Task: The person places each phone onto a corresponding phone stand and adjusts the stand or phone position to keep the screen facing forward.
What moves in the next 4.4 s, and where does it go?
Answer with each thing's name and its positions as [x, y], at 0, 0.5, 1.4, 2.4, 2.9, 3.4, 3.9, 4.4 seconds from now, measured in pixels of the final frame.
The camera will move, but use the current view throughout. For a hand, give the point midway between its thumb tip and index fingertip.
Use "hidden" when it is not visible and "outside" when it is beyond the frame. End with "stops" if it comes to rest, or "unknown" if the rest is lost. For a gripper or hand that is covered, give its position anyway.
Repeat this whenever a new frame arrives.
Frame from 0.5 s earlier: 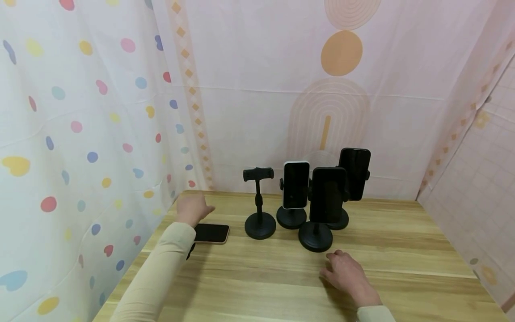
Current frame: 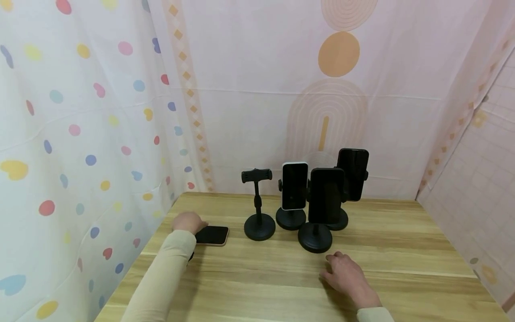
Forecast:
pink-edged smartphone with black screen: [209, 235] [209, 235] [207, 234] [208, 229] [211, 224] [210, 225] [210, 225] [207, 223]
left hand: [191, 224] [193, 224] [201, 225] [204, 226] [203, 223] [200, 233] [201, 231] [199, 229]

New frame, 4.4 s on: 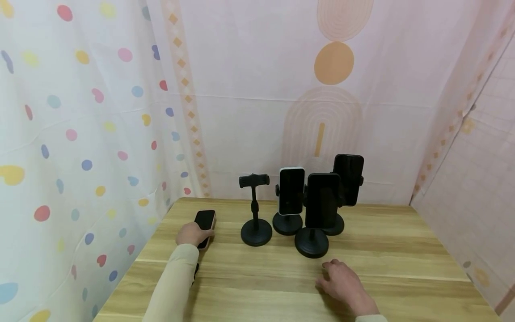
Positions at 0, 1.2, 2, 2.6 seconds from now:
pink-edged smartphone with black screen: [204, 228] [215, 208] [219, 195] [218, 191]
left hand: [196, 234] [207, 214] [210, 199] [210, 195]
right hand: [307, 273] [303, 269] [290, 264] [272, 243]

